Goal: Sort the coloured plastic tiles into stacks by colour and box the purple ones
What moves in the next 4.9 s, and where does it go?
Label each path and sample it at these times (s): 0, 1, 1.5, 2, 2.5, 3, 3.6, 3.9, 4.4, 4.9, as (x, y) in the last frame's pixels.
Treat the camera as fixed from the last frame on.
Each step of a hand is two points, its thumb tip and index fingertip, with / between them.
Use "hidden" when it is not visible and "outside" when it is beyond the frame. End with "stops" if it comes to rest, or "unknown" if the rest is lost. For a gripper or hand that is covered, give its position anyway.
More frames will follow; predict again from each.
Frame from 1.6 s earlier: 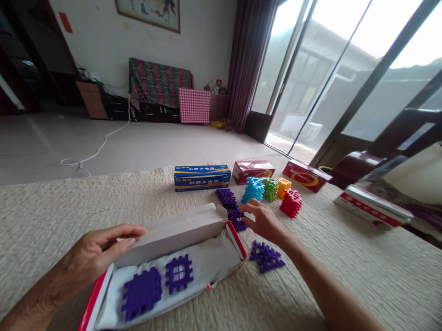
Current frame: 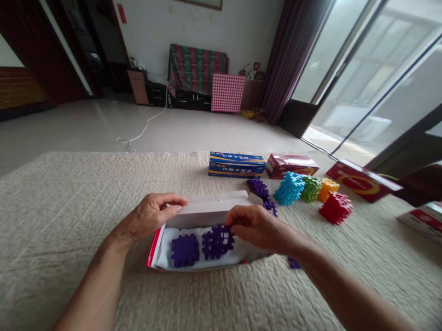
purple window tile: (222, 239) (212, 244) stops
purple open frame tile: (271, 210) (271, 210) (271, 210) (271, 210) (247, 230) (242, 238) stops
right hand: (234, 230)/(228, 229) (220, 252)/(216, 240) (284, 208)/(279, 204) (280, 208)/(276, 205) (253, 221)/(251, 221) (248, 228)/(251, 230) (257, 180)/(260, 177) (247, 177)/(259, 174) (249, 180)/(257, 176) (258, 178)/(259, 175)

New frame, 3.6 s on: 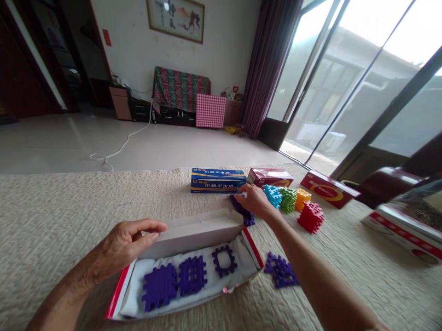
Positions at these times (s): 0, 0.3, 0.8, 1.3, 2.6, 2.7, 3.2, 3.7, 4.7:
purple window tile: (238, 201) (237, 202) (241, 206) (239, 203) (201, 265) (201, 266) (230, 248) (229, 257) (224, 261)
right hand: (238, 195)/(241, 192) (229, 192)/(240, 189) (232, 195)/(239, 191) (239, 193)/(240, 190) (197, 274)/(205, 266) (194, 273)/(203, 265) (225, 255)/(234, 251) (236, 257)/(232, 253) (237, 259)/(226, 262)

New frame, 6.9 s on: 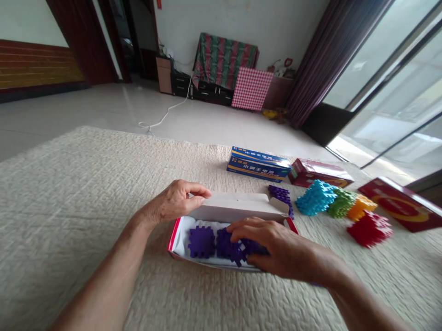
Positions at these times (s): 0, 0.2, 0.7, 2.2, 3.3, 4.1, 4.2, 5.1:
purple window tile: (238, 249) (234, 248) (229, 243) (229, 243) (229, 243) (229, 243) (229, 243) hidden
purple window tile: (279, 193) (279, 193) (279, 193) (280, 193) (284, 229) (262, 240) (251, 242) (232, 243)
right hand: (253, 253)/(231, 241) (247, 251)/(224, 243) (248, 255)/(246, 240) (274, 180)/(282, 185) (276, 240)/(275, 218) (254, 248)/(258, 238) (239, 253)/(245, 240) (238, 251)/(229, 237)

